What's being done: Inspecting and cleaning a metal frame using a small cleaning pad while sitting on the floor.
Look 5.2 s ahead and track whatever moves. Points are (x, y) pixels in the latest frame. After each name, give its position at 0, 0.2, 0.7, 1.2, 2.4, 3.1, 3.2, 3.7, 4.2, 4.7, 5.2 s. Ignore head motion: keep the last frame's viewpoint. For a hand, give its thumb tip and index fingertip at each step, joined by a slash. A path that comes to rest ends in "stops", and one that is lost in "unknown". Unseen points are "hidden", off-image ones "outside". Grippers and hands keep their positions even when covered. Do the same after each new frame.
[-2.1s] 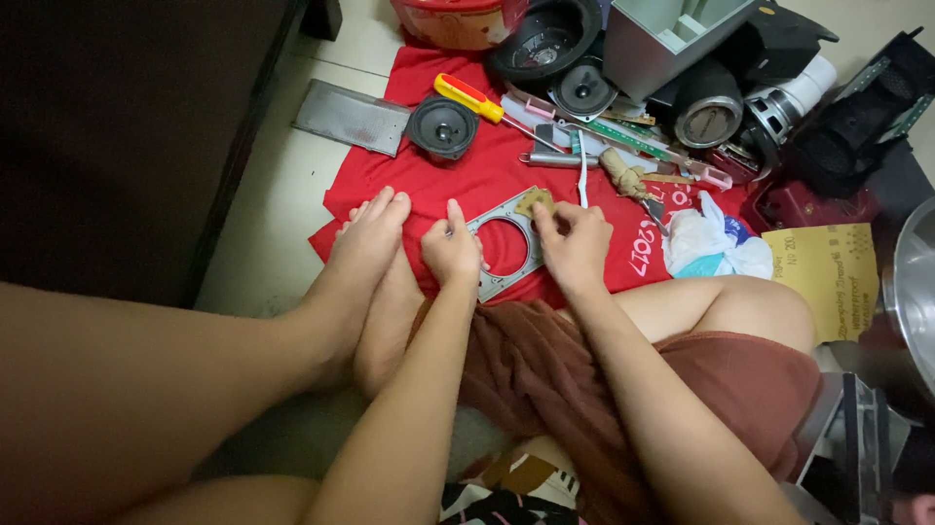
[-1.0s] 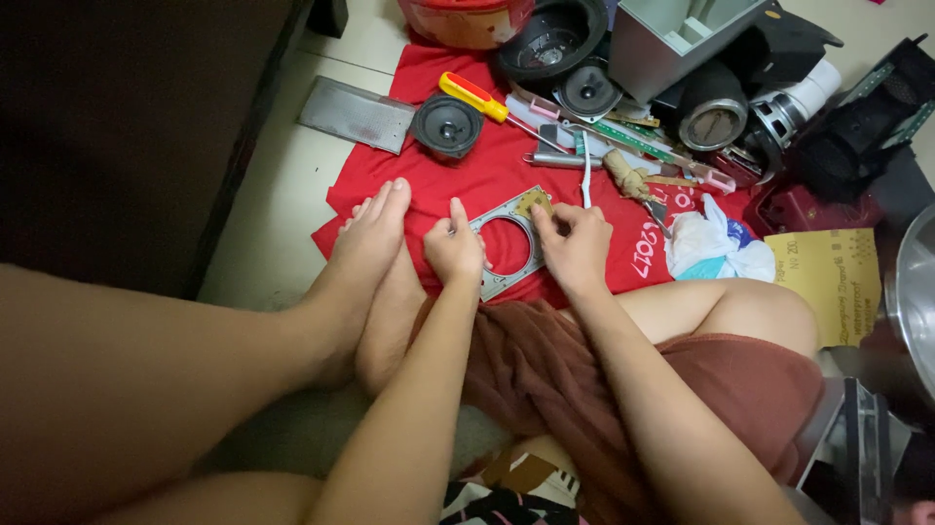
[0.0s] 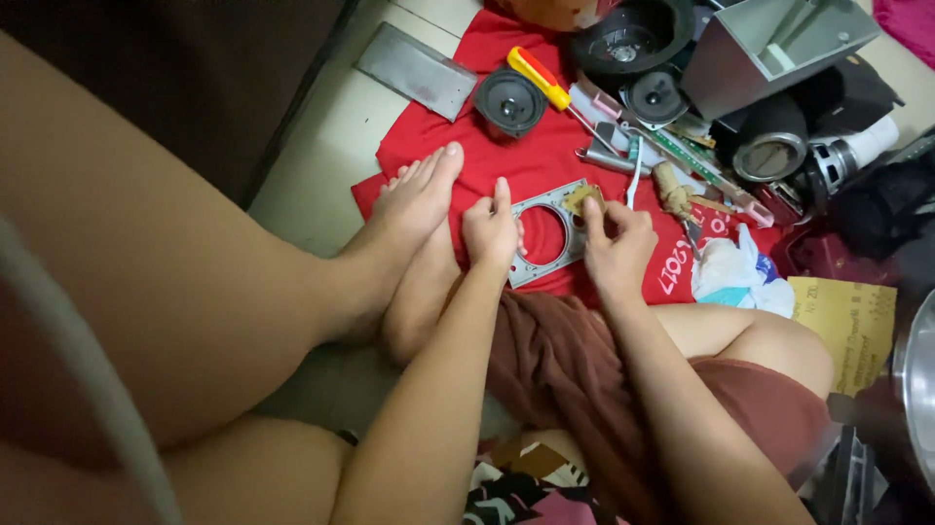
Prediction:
small yellow cleaning pad: (583, 200) (580, 200) (580, 202) (581, 203) (578, 210) stops

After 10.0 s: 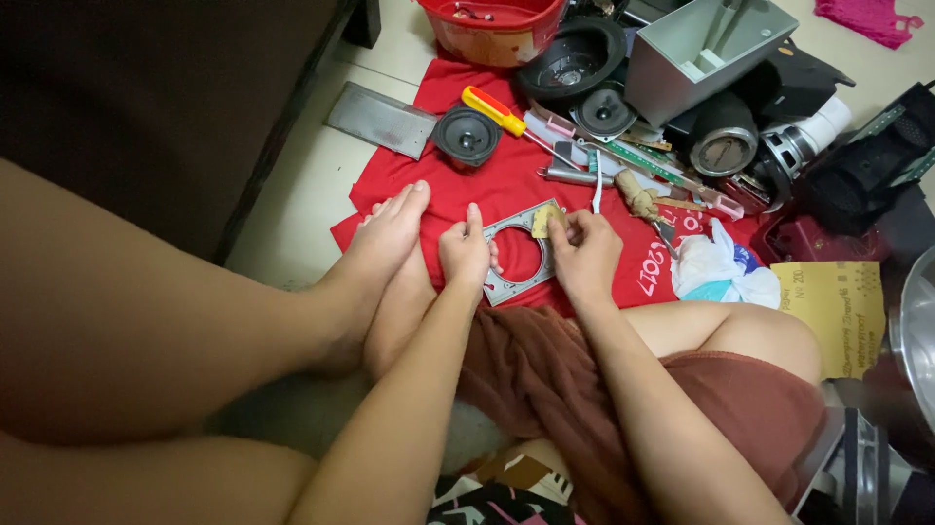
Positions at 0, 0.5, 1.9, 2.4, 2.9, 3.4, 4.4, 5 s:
small yellow cleaning pad: (546, 220) (549, 223) (572, 211) (568, 211) (566, 208) (548, 220) (534, 220) (528, 223)
right hand: (552, 224)/(559, 231) (554, 219)/(562, 224) (578, 209)/(581, 216) (576, 212)/(579, 219) (571, 208)/(575, 218) (553, 221)/(562, 226) (541, 220)/(549, 223) (534, 224)/(543, 228)

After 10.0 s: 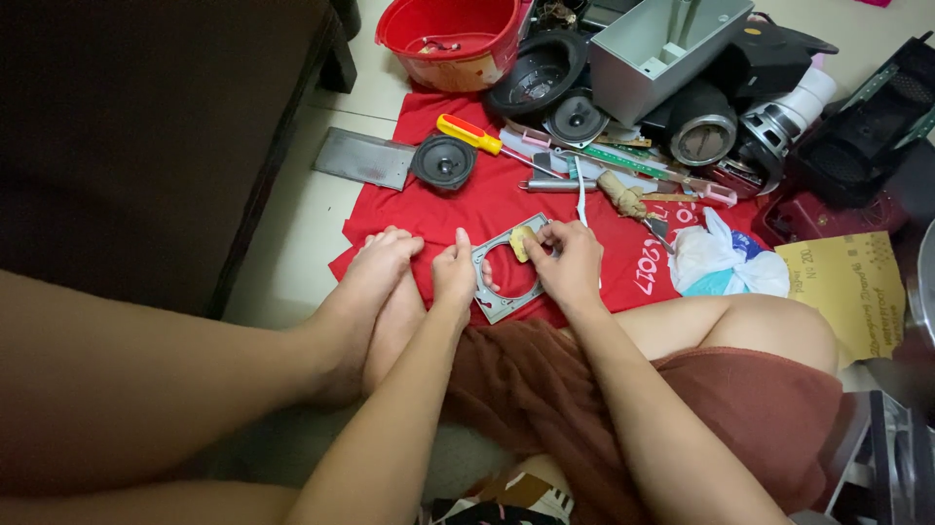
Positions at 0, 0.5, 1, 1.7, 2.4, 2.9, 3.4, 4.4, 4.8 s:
small yellow cleaning pad: (522, 242) (521, 242) (522, 241) (529, 241) (530, 241) (523, 246) (524, 244) (529, 254) (552, 255)
left hand: (456, 228)/(478, 254) (456, 229)/(476, 253) (455, 229)/(475, 253) (458, 228)/(478, 253) (458, 230)/(479, 254) (459, 230)/(482, 255) (459, 230)/(481, 255) (477, 234)/(488, 257) (492, 237)/(490, 251)
right hand: (528, 245)/(539, 247) (528, 245)/(539, 246) (530, 243)/(543, 245) (533, 244)/(545, 247) (535, 245)/(546, 247) (529, 245)/(540, 246) (531, 246)/(543, 247) (539, 251)/(551, 250) (559, 257)/(570, 257)

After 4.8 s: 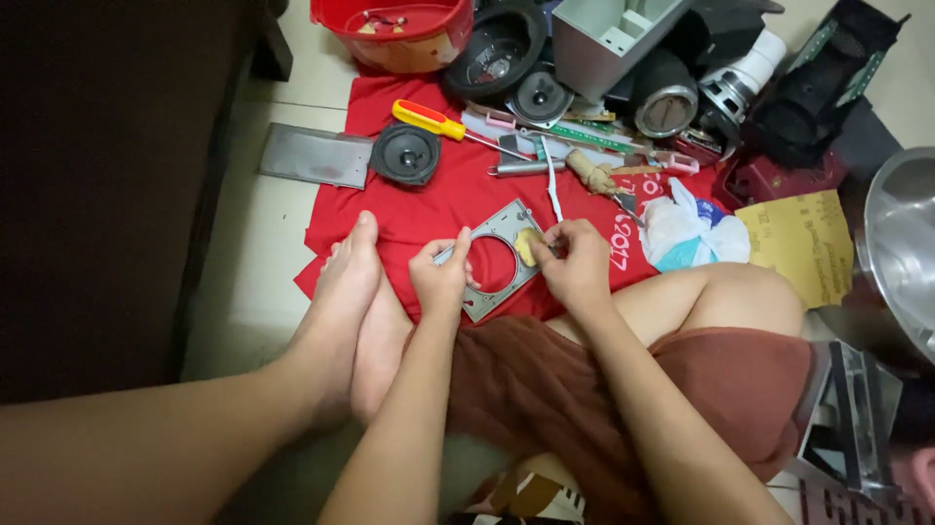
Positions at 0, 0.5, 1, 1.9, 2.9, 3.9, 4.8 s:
small yellow cleaning pad: (527, 246) (518, 245) (521, 245) (518, 238) (508, 244) (515, 241) (517, 233)
right hand: (534, 248)/(546, 248) (525, 252)/(536, 245) (529, 246)/(534, 245) (527, 241)/(531, 239) (518, 247)/(524, 241) (521, 246)/(532, 250) (521, 239)/(529, 247)

